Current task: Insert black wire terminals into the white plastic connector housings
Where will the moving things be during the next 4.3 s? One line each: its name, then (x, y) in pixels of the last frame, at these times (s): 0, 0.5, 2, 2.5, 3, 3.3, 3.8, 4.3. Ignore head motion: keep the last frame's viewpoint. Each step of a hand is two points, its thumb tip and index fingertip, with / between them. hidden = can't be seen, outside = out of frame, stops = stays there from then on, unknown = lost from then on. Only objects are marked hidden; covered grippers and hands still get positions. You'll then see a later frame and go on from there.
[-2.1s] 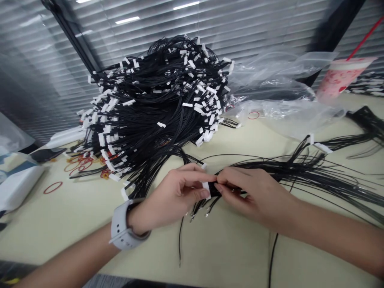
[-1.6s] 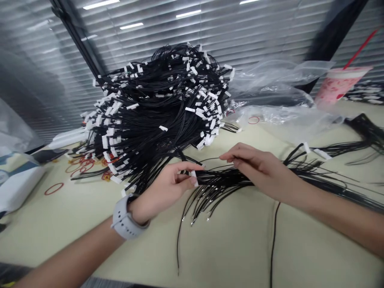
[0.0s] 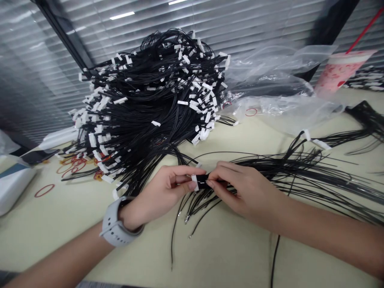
white connector housing with attached black wires: (195, 182) (197, 185) (198, 188) (198, 191) (198, 189) (193, 179) (195, 181) (196, 184)
black wire with metal terminal: (208, 182) (210, 184) (212, 186) (211, 190) (211, 187) (220, 160) (210, 183) (209, 183)
left hand: (200, 185)/(208, 174) (202, 186)/(208, 174) (204, 191)/(210, 178) (203, 194)/(212, 181) (201, 190)/(208, 178) (199, 179)/(203, 168) (200, 183)/(205, 171) (202, 185)/(207, 172)
right hand: (212, 181)/(211, 187) (217, 183)/(218, 191) (217, 185)/(219, 194) (217, 191)/(219, 198) (220, 186)/(222, 194) (228, 161)/(224, 166) (216, 179)/(213, 186) (226, 186)/(212, 189)

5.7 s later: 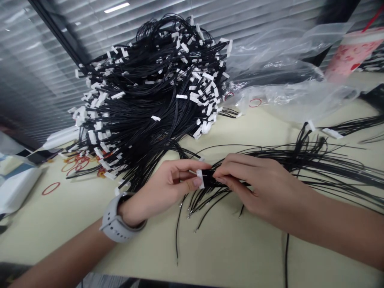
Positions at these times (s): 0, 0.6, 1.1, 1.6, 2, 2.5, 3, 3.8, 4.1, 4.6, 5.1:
white connector housing with attached black wires: (200, 179) (200, 179) (200, 179) (203, 183) (203, 181) (195, 172) (196, 173) (198, 176) (200, 179) (198, 174) (192, 169)
long black wire with metal terminal: (287, 256) (287, 256) (287, 256) (287, 256) (287, 256) (287, 256) (287, 256) (287, 256) (287, 256) (287, 256) (242, 235)
left hand: (207, 180)/(212, 168) (206, 180)/(211, 167) (205, 181)/(211, 168) (208, 185)/(215, 172) (208, 181)/(213, 170) (202, 172)/(206, 160) (202, 174)/(205, 162) (204, 177)/(210, 165) (205, 181)/(212, 167) (205, 174)/(209, 164) (198, 166)/(201, 156)
right hand: (224, 175)/(215, 182) (223, 177)/(217, 187) (222, 176)/(216, 185) (221, 177)/(214, 185) (222, 183)/(215, 193) (221, 174)/(216, 177) (218, 175)/(214, 179) (219, 177)/(217, 183) (220, 178)/(216, 185) (240, 229)/(227, 207) (244, 216)/(257, 227)

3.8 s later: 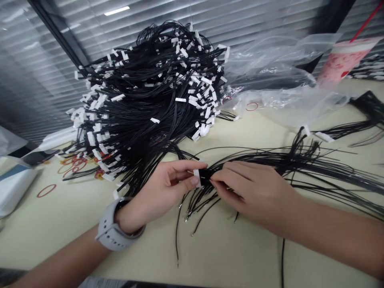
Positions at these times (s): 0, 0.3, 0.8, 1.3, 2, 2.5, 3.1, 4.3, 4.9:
white connector housing with attached black wires: (197, 178) (199, 181) (196, 176) (190, 170) (187, 165) (190, 169) (191, 170) (198, 179) (197, 176)
black wire with metal terminal: hidden hidden hidden hidden (218, 184) (220, 164) (218, 167) (212, 179) (211, 170)
long black wire with metal terminal: (283, 260) (283, 260) (283, 260) (240, 236) (233, 222) stops
left hand: (203, 179)/(208, 167) (204, 182)/(210, 169) (203, 176)/(208, 166) (196, 168)/(200, 158) (192, 165)/(195, 153) (196, 169)/(199, 157) (197, 170)/(201, 159) (205, 180)/(209, 167) (204, 176)/(207, 165)
right hand: (217, 179)/(215, 185) (218, 180)/(214, 187) (237, 230)/(224, 208) (242, 217)/(253, 228) (232, 184)/(220, 191) (224, 166)/(225, 173) (221, 169)/(227, 180) (217, 177)/(217, 181) (219, 171)/(210, 175)

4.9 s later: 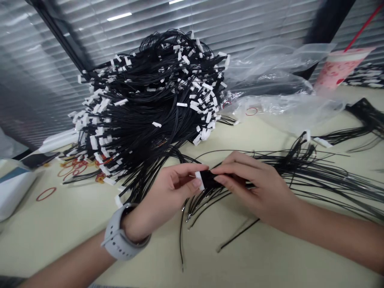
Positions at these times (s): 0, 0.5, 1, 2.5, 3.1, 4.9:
white connector housing with attached black wires: (200, 181) (197, 177) (197, 177) (203, 183) (204, 184) (191, 172)
black wire with metal terminal: (214, 175) (221, 174) (220, 186) (215, 185) (214, 187) hidden
long black wire with metal terminal: (241, 232) (261, 262) (300, 270) (286, 273) (286, 273) hidden
left hand: (207, 181)/(210, 169) (204, 177)/(206, 166) (204, 177)/(207, 166) (209, 184)/(215, 170) (210, 185)/(214, 171) (196, 170)/(198, 160)
right hand: (222, 176)/(213, 179) (239, 183)/(216, 154) (229, 181)/(220, 169) (232, 189)/(219, 189) (237, 190)/(217, 191) unknown

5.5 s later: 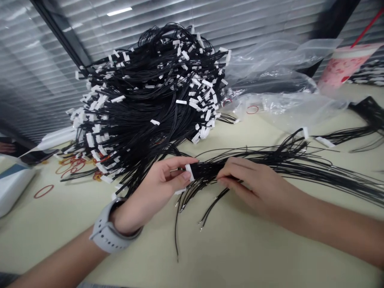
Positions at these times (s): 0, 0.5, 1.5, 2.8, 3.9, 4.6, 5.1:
white connector housing with attached black wires: (190, 172) (197, 180) (200, 186) (196, 178) (198, 181) (199, 183) (200, 185)
black wire with metal terminal: (218, 178) (212, 181) (212, 188) (215, 182) (217, 184) (217, 187) (215, 190)
left hand: (197, 171)/(199, 161) (204, 179)/(207, 167) (206, 187)/(212, 175) (203, 179)/(205, 167) (204, 182)/(207, 168) (205, 185)/(210, 172) (206, 187)/(212, 174)
right hand: (224, 178)/(220, 184) (218, 179)/(220, 187) (218, 185)/(218, 194) (230, 180)/(217, 185) (224, 186)/(221, 189) (230, 191)/(219, 193) (227, 189)/(220, 199)

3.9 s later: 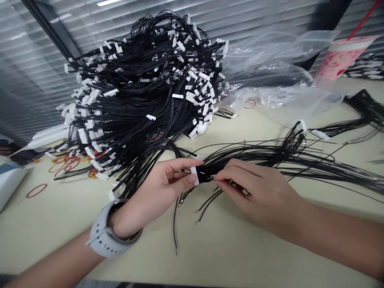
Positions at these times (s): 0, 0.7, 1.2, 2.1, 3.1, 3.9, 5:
white connector housing with attached black wires: (195, 175) (196, 178) (197, 180) (204, 187) (190, 172) (190, 172) (195, 177)
black wire with metal terminal: (214, 178) (214, 181) (212, 184) (213, 189) (230, 168) (228, 171) (213, 178)
left hand: (201, 176)/(204, 163) (202, 179)/(207, 166) (204, 181)/(209, 168) (209, 188)/(216, 175) (196, 171)/(200, 161) (197, 171)/(201, 161) (202, 178)/(206, 167)
right hand: (221, 180)/(218, 183) (227, 184)/(216, 187) (224, 183)/(217, 193) (219, 185)/(215, 195) (234, 167)/(231, 173) (235, 168)/(232, 175) (223, 178)/(210, 172)

